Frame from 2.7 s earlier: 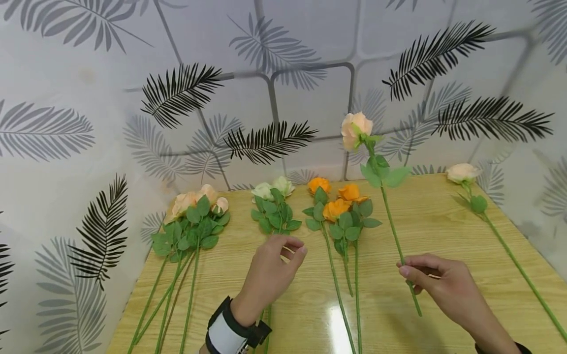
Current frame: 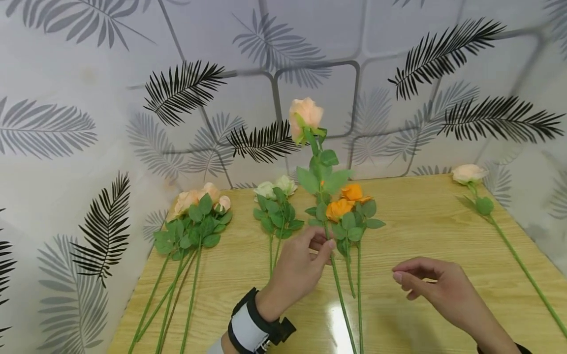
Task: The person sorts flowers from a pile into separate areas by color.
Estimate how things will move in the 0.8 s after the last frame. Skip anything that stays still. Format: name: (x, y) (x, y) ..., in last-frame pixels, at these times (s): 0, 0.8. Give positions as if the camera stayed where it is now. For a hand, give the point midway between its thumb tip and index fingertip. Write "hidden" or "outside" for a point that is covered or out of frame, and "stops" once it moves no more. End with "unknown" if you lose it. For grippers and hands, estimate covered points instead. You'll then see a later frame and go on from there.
peach rose with shorter stem: (322, 192) (290, 192)
left hand: (332, 237) (303, 228)
right hand: (388, 265) (442, 252)

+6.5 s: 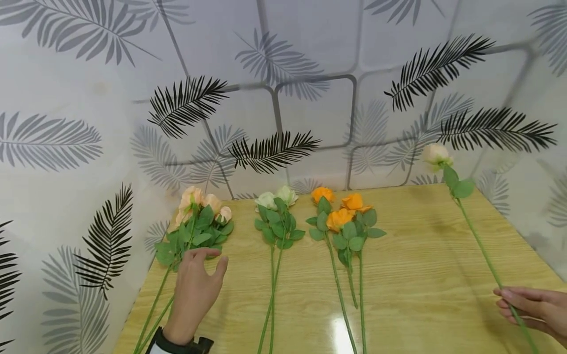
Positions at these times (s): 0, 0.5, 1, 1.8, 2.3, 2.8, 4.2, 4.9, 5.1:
pale pink rose with long stem: (471, 228) (450, 219) (413, 215) (362, 210) (345, 216) (323, 226) (288, 206) (246, 219) (235, 220)
left hand: (232, 251) (250, 251) (265, 250) (287, 251) (310, 251) (324, 253) (302, 250) (253, 242) (240, 243)
right hand: (483, 280) (456, 278) (421, 275) (382, 283) (365, 297) (351, 308) (348, 294) (366, 288) (367, 288)

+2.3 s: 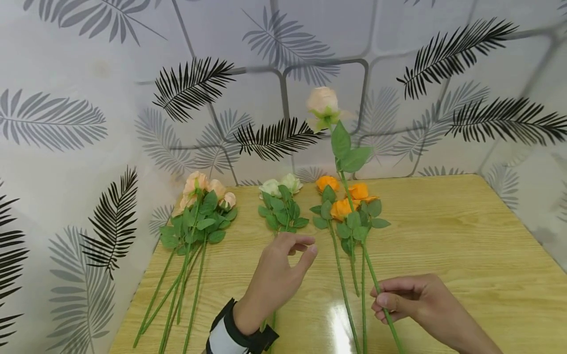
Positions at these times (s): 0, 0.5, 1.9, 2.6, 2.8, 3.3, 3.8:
pale pink rose with long stem: (352, 206) (329, 215) (294, 195) (251, 207) (239, 207) (203, 216) hidden
left hand: (315, 240) (330, 243) (307, 239) (258, 230) (245, 231) (212, 234) unknown
right hand: (369, 287) (354, 297) (351, 283) (370, 279) (370, 278) (375, 279) unknown

